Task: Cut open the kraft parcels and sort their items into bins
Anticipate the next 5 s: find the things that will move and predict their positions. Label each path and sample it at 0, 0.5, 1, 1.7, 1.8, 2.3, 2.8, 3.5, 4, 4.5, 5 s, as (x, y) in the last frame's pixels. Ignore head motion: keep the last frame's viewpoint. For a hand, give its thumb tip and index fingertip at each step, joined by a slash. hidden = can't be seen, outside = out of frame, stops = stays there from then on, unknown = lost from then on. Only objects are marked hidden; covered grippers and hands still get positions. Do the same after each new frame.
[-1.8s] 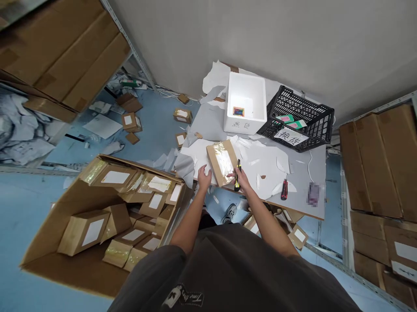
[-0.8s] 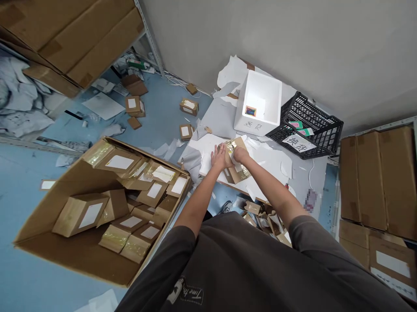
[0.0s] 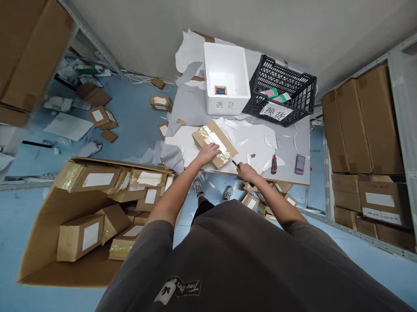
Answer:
taped kraft parcel with white label: (215, 144) (215, 145) (215, 150) (215, 152) (215, 152) (214, 151) (212, 152) (214, 152) (214, 153) (217, 153) (210, 147)
yellow and black utility knife: (237, 166) (239, 171) (242, 165) (242, 172) (242, 173) (244, 166) (243, 161) (245, 157) (245, 153) (239, 145) (233, 137)
left hand: (217, 159)/(224, 151) (217, 165)/(225, 155) (221, 169)/(227, 152) (223, 171)/(227, 154) (223, 172)/(226, 154) (226, 156)/(232, 147) (223, 155)/(228, 150) (224, 156)/(229, 151) (224, 155)/(230, 152) (212, 147)/(213, 139) (204, 150)/(192, 145)
right hand: (236, 170)/(237, 169) (235, 166)/(236, 170) (237, 161)/(238, 165) (230, 169)/(237, 173) (231, 169)/(237, 174) (240, 163)/(239, 164) (241, 163)/(241, 161) (240, 160)/(241, 157) (240, 157)/(242, 154) unknown

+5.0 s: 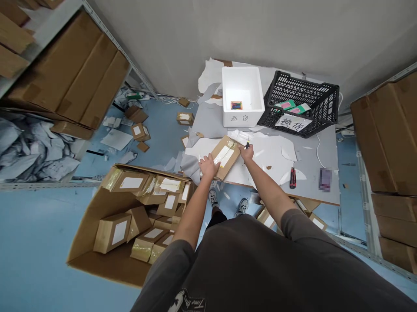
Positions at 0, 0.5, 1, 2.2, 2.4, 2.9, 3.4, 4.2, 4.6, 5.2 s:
taped kraft parcel with white label: (224, 157) (224, 148) (223, 150) (223, 154) stops
yellow and black utility knife: (248, 147) (249, 151) (255, 162) (246, 151) (247, 151) (246, 151) (232, 154) (245, 160) (254, 172) (251, 172)
left hand: (219, 160)/(208, 154) (222, 160)/(215, 154) (228, 170)/(235, 157) (224, 161)/(220, 152) (227, 163)/(222, 154) (228, 165)/(226, 155) (227, 165)/(221, 152) (225, 165)/(221, 153) (229, 172)/(233, 158) (227, 173)/(235, 160)
right hand: (241, 147)/(245, 147) (239, 153)/(244, 152) (247, 156)/(250, 159) (237, 153)/(245, 151) (237, 152)/(245, 151) (238, 152)/(244, 150) (228, 157)/(233, 157) (242, 165)/(244, 163) (244, 168)/(250, 170) (242, 167)/(245, 169)

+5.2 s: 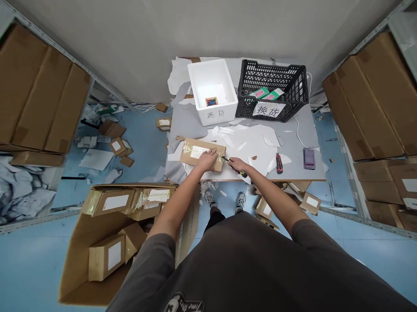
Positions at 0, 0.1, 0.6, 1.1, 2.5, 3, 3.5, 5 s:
taped kraft parcel with white label: (203, 155) (204, 155) (203, 154) (203, 154) (205, 157) (203, 159) (203, 164) (202, 165)
yellow and black utility knife: (236, 166) (237, 167) (239, 171) (235, 162) (244, 162) (248, 160) stops
left hand: (213, 172)/(219, 157) (213, 172)/(219, 156) (216, 161)/(219, 150) (215, 156)/(219, 148) (218, 157)/(218, 150) (193, 137)/(194, 137) (200, 165)/(200, 163) (212, 183)/(217, 179)
right hand: (226, 163)/(229, 164) (226, 164)/(230, 165) (228, 168)/(233, 169) (228, 159)/(231, 162) (245, 153)/(243, 157) (220, 152)/(226, 147) (214, 150)/(214, 145) (209, 167)/(210, 166)

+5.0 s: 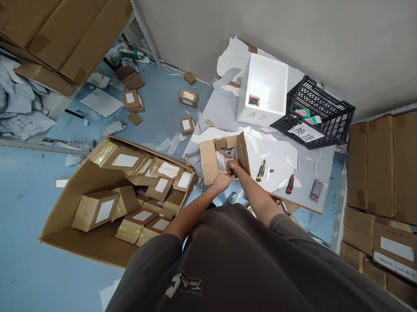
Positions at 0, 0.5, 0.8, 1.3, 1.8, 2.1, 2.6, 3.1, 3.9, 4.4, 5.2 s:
taped kraft parcel with white label: (225, 159) (226, 154) (227, 149) (216, 142) stops
flat stars-and-stripes printed pack: (226, 159) (227, 157) (229, 149) (257, 162) (249, 162) (244, 162) (242, 163) (245, 161) (246, 162) (260, 146) (276, 140)
translucent white wrapping sheet: (225, 158) (225, 155) (230, 144) (254, 147) (250, 154) (246, 154) (251, 154) (276, 172) (287, 175) stops
left hand: (229, 180)/(234, 177) (224, 175)/(229, 176) (223, 171)/(224, 171) (209, 163)/(212, 162) (249, 168)/(250, 162) (246, 169)/(246, 160) (241, 159)/(239, 158) (248, 169)/(248, 161) (245, 163)/(244, 161) (258, 152)/(253, 146) (283, 152)/(279, 133)
right hand: (228, 162)/(228, 162) (223, 158)/(227, 157) (230, 151)/(233, 147) (261, 162)/(262, 160) (251, 164)/(253, 167) (265, 172)/(267, 170) (252, 163)/(253, 160) (288, 173)/(290, 170) (256, 164)/(255, 164) (279, 159)/(279, 152) (287, 158)/(289, 148)

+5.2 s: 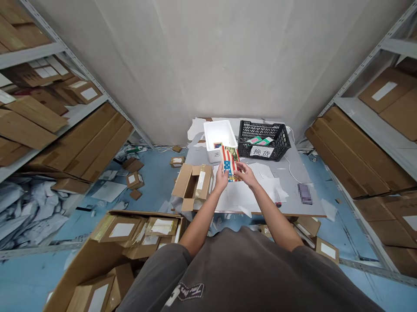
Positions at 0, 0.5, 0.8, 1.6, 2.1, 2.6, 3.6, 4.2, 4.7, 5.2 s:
flat stars-and-stripes printed pack: (231, 164) (236, 164) (229, 160) (226, 164) (223, 147) (223, 143) stops
translucent white wrapping sheet: (268, 188) (268, 188) (268, 188) (268, 188) (268, 188) (268, 188) (250, 189) (248, 192) (208, 191) (214, 188)
left hand: (230, 169)/(224, 159) (230, 173)/(226, 162) (236, 174)/(229, 158) (217, 173)/(211, 159) (215, 149)/(210, 138) (210, 138)/(206, 130) (234, 202)/(236, 199) (226, 200)/(228, 199) (206, 193)/(205, 184) (194, 205)/(195, 202)
right hand: (234, 172)/(237, 165) (239, 170)/(244, 165) (230, 173)/(229, 166) (229, 172)/(235, 167) (225, 145)/(230, 142) (228, 133)/(231, 130) (262, 197)/(265, 194) (267, 195)/(267, 196) (206, 188)/(211, 186) (190, 193)/(192, 189)

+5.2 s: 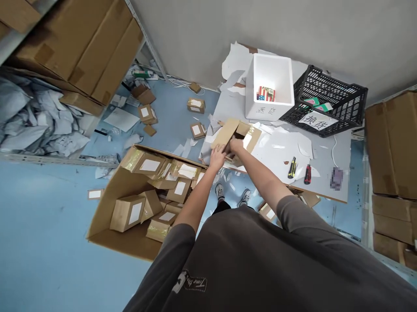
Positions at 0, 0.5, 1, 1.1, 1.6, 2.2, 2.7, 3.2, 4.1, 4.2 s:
taped kraft parcel with white label: (236, 141) (270, 145) (370, 223) (374, 232) hidden hidden hidden hidden hidden hidden
translucent white wrapping sheet: (259, 151) (265, 150) (361, 223) (370, 232) hidden hidden hidden hidden hidden hidden
taped kraft parcel with white label: (128, 212) (128, 212) (128, 212) (128, 212) (128, 212) (128, 212) (128, 212) (129, 215) (139, 193) (155, 180)
left hand: (227, 161)/(229, 158) (257, 168)/(258, 167) (343, 228)/(345, 227) (351, 236)/(362, 234) (328, 194)/(336, 182) (189, 216)/(176, 209) (138, 232)/(123, 230) (139, 216)/(128, 215) (147, 205)/(138, 195) (161, 194)/(154, 183)
right hand: (223, 147)/(225, 143) (268, 174)/(271, 161) (349, 240)/(366, 237) (355, 246)/(377, 246) (351, 203)/(368, 192) (207, 200)/(197, 183) (142, 213)/(121, 205) (136, 214)/(122, 210) (159, 195)/(141, 188) (173, 185)/(157, 175)

